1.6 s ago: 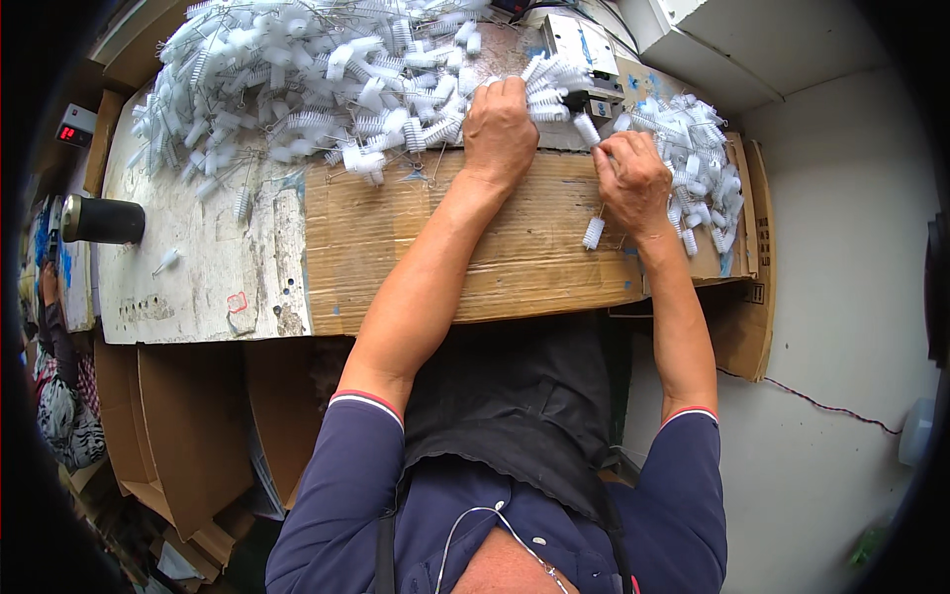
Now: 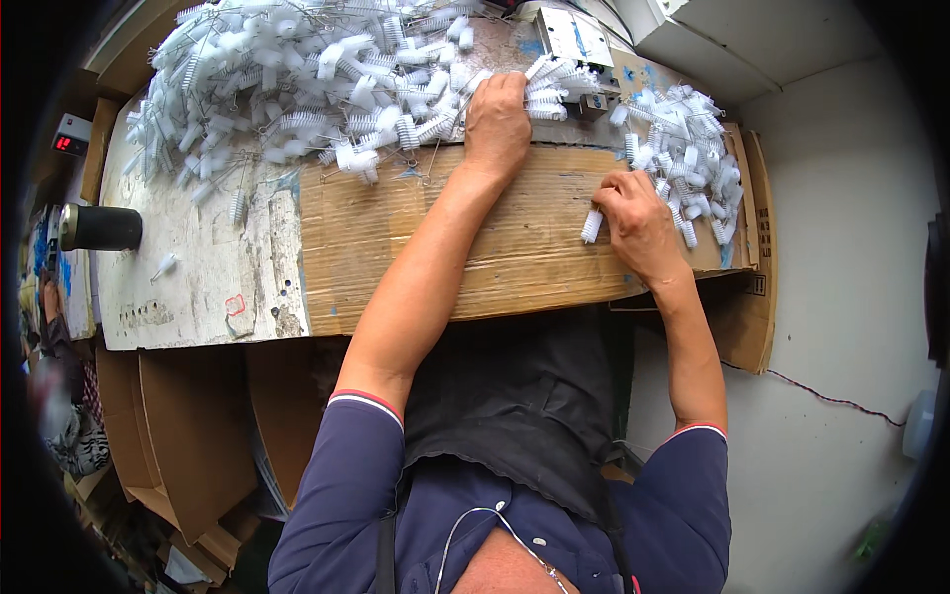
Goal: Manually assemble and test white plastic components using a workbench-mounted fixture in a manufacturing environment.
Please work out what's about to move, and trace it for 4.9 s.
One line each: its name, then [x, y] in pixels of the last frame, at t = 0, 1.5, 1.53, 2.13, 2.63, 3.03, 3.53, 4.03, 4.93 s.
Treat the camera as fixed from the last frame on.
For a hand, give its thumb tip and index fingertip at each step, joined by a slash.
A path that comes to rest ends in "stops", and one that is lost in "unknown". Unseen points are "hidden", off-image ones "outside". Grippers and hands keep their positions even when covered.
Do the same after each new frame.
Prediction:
bunch of white bristle brushes: [546, 86] [302, 269] [286, 310] hidden hidden hidden hidden hidden hidden
small white bristle brush: [592, 224] [549, 136] [545, 132] [583, 120] [574, 112] [574, 104] [572, 101] [569, 97] [548, 72]
left hand: [515, 94]/[523, 86] [337, 281]/[338, 274] [310, 325]/[310, 318] [294, 389]/[286, 387] [465, 165]/[472, 157] [518, 103]/[519, 91] [536, 100]/[532, 91] [533, 101]/[535, 100] [521, 88]/[518, 86]
right hand: [614, 202]/[604, 196] [559, 153]/[559, 162] [555, 152]/[555, 160] [583, 139]/[584, 144] [582, 126]/[580, 135] [579, 120]/[578, 131] [622, 116]/[623, 115] [626, 112]/[616, 110] [625, 122]/[623, 114]

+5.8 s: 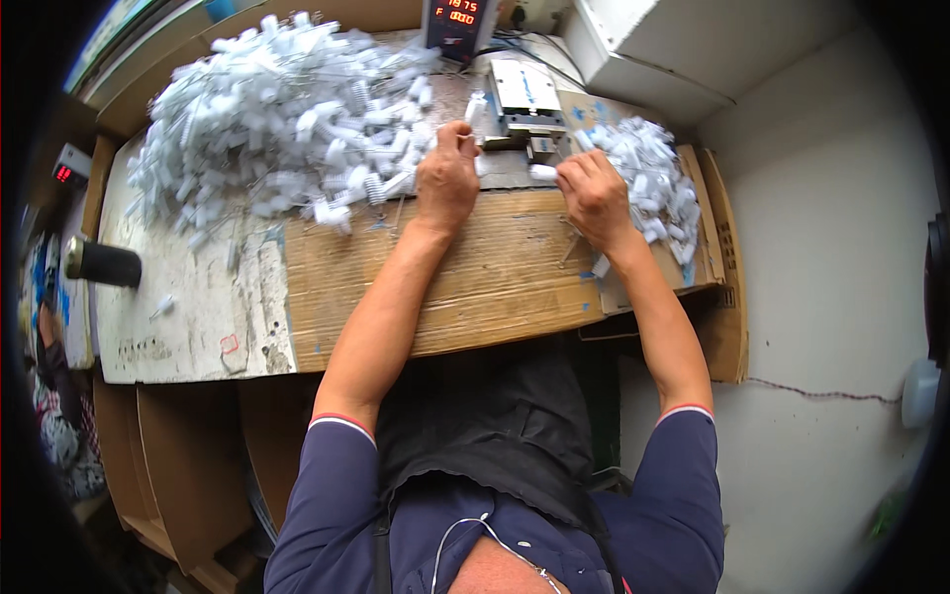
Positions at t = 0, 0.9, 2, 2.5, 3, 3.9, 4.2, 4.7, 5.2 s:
small white bristle brush: [543, 174] [528, 148] [518, 147] hidden hidden hidden hidden hidden hidden
small white bristle brush: hidden hidden [543, 202] [529, 159] [531, 151] hidden hidden hidden hidden
small white bristle brush: hidden hidden hidden hidden hidden [557, 200] [549, 201] [529, 153] [528, 146]
bunch of white bristle brushes: hidden hidden hidden [487, 119] [491, 122] [510, 140] [521, 147] [493, 119] [495, 120]
left hand: [472, 138]/[463, 129] [476, 139]/[472, 132] [493, 151]/[492, 148] [475, 138]/[470, 142] [477, 137]/[472, 135] [486, 147]/[480, 147] [495, 157]/[495, 153] [476, 143]/[473, 139] [476, 142]/[476, 134]
right hand: [561, 178]/[560, 176] [535, 160]/[537, 172] [551, 220]/[558, 216] [533, 176]/[539, 183] [531, 161]/[534, 169] [558, 213]/[576, 211] [560, 218]/[569, 216] [533, 167]/[537, 173] [529, 159]/[533, 170]

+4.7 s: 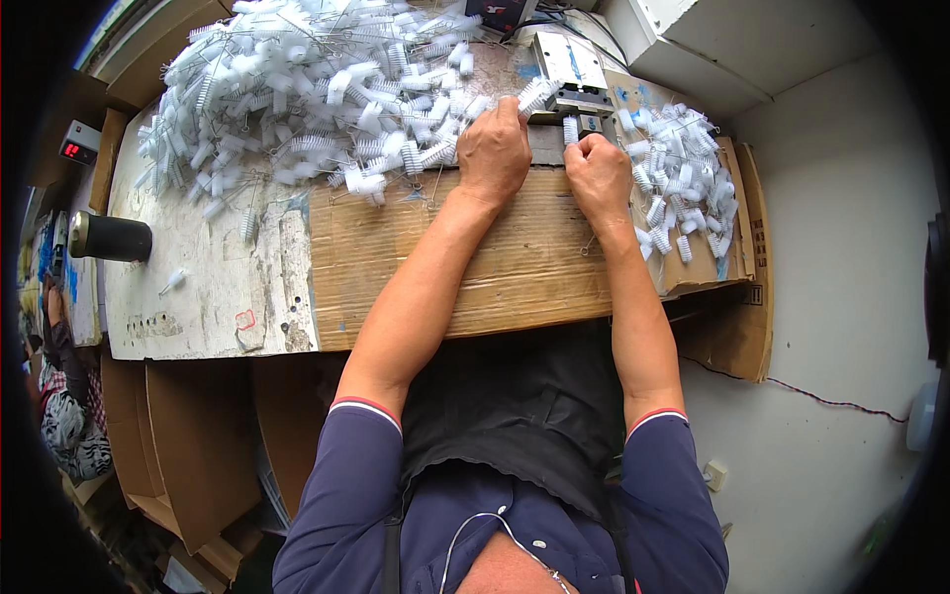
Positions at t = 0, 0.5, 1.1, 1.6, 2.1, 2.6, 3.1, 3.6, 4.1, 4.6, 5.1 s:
small white bristle brush: hidden hidden hidden [610, 205] [597, 192] [570, 132] [569, 121] hidden hidden hidden hidden
small white bristle brush: hidden hidden hidden hidden hidden hidden hidden hidden hidden [627, 216] [647, 209]
bunch of white bristle brushes: [536, 94] [538, 95] [539, 94] [551, 104] [561, 120] [529, 94] [544, 102] [552, 113] [549, 133] [547, 111] [535, 106]
left hand: [517, 117]/[514, 113] [518, 116]/[518, 108] [521, 114]/[517, 103] [518, 119]/[524, 111] [532, 126]/[534, 123] [510, 112]/[505, 113] [520, 113]/[518, 110] [522, 118]/[521, 112] [512, 131]/[516, 123] [513, 121]/[519, 115] [507, 118]/[510, 105]
right hand: [575, 146]/[577, 152] [570, 137]/[573, 149] [566, 131]/[571, 146] [611, 204]/[626, 223] [598, 213]/[606, 221] [574, 152]/[576, 159] [572, 134]/[575, 147] [619, 221]/[627, 216] [589, 229]/[599, 234] [632, 229]/[637, 221] [659, 221]/[660, 232]

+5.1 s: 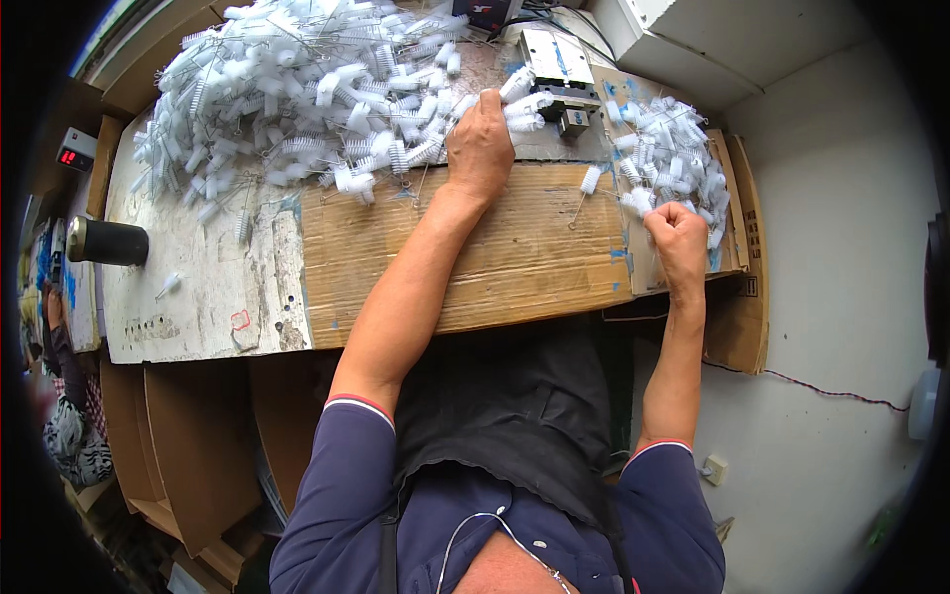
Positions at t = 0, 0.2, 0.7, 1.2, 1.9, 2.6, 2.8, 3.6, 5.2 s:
small white bristle brush: [591, 180] [591, 180] hidden hidden [578, 175] [559, 121] [555, 117] hidden hidden
small white bristle brush: [637, 202] [584, 155] [559, 122] hidden hidden hidden hidden hidden hidden
bunch of white bristle brushes: [522, 102] [506, 95] [516, 100] [529, 112] [545, 125] [514, 101] [524, 105] [537, 116] [531, 121]
left hand: [494, 115]/[497, 102] [485, 110]/[485, 87] [492, 112]/[494, 90] [499, 117]/[506, 102] [511, 124]/[517, 111] [485, 114]/[486, 104] [494, 115]/[497, 104] [501, 119]/[508, 112] [499, 121]/[510, 106]
right hand: [650, 213]/[651, 224] [593, 172]/[596, 182] [568, 134]/[570, 145] [568, 140]/[579, 158] [575, 194]/[583, 203] [561, 137]/[564, 146] [556, 129]/[563, 143] [595, 209]/[608, 216] [601, 169]/[608, 171]

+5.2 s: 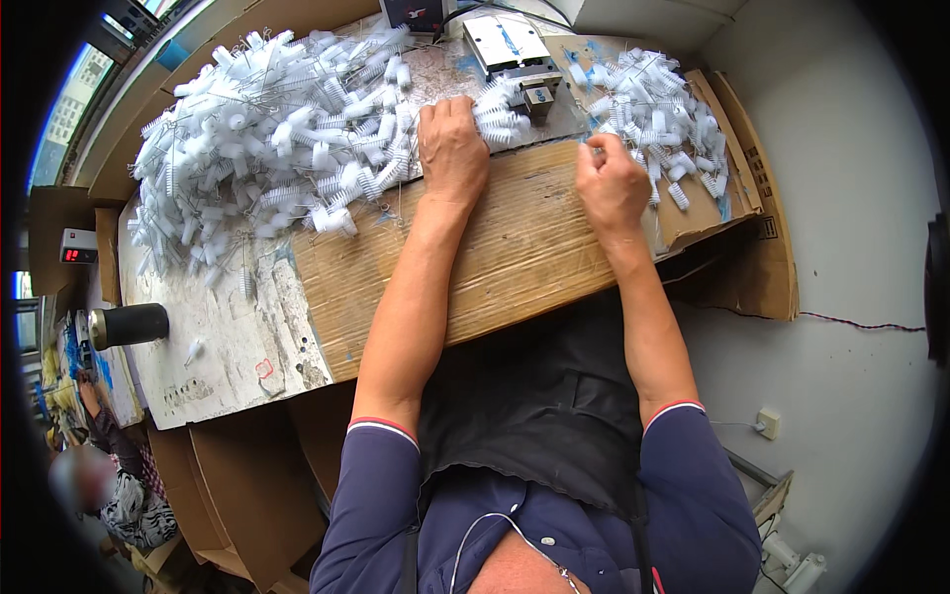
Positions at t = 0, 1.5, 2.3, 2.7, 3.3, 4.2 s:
small white bristle brush: hidden hidden [537, 121] [524, 103] hidden hidden
bunch of white bristle brushes: [499, 111] [495, 107] [477, 94] [471, 98] [498, 108] [483, 100]
left hand: [467, 119]/[474, 101] [458, 121]/[461, 115] [457, 116]/[446, 93] [455, 118]/[443, 94] [465, 115]/[473, 99] [456, 120]/[458, 105]
right hand: [583, 142]/[591, 142] [632, 178]/[634, 172] [550, 142]/[555, 148] [534, 123]/[539, 130] [613, 150]/[621, 143] [602, 164]/[607, 157]

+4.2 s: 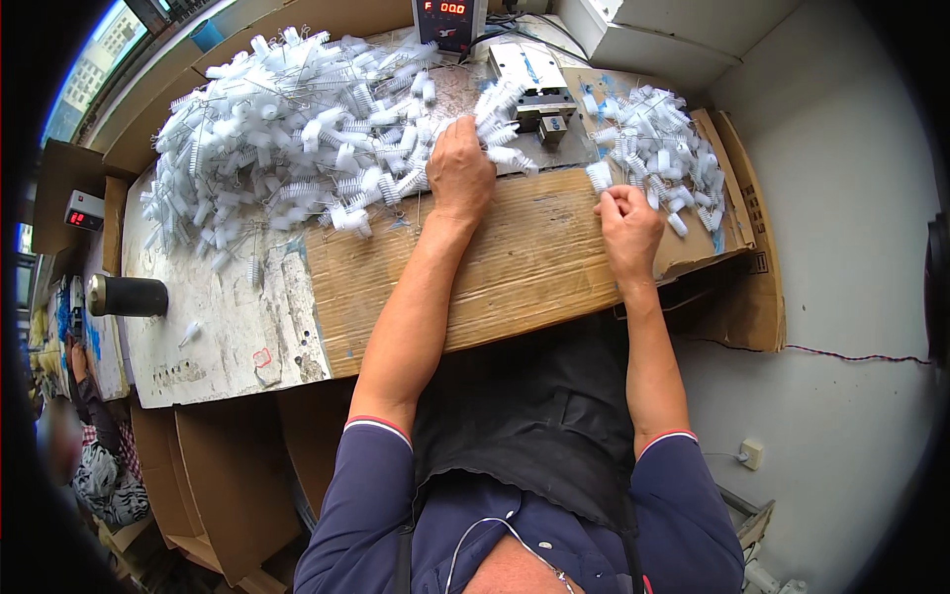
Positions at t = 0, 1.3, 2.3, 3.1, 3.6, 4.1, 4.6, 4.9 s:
small white bristle brush: [600, 175] [538, 129] hidden hidden hidden hidden hidden hidden
small white bristle brush: hidden hidden [603, 173] [574, 165] [561, 166] [541, 131] [538, 125] [540, 122]
bunch of white bristle brushes: [500, 123] [500, 124] [511, 135] [505, 133] [479, 110] [479, 115] [493, 118] [508, 129]
left hand: [473, 139]/[476, 125] [473, 139]/[475, 119] [478, 138]/[487, 122] [477, 141]/[478, 134] [471, 124]/[456, 116] [474, 129]/[457, 113] [474, 132]/[465, 115] [480, 132]/[482, 123]
right hand: [605, 193]/[610, 187] [539, 141]/[546, 150] [613, 172]/[615, 168] [591, 163]/[583, 152] [575, 177]/[583, 171] [548, 146]/[551, 154] [542, 133]/[551, 153] [541, 141]/[548, 156]

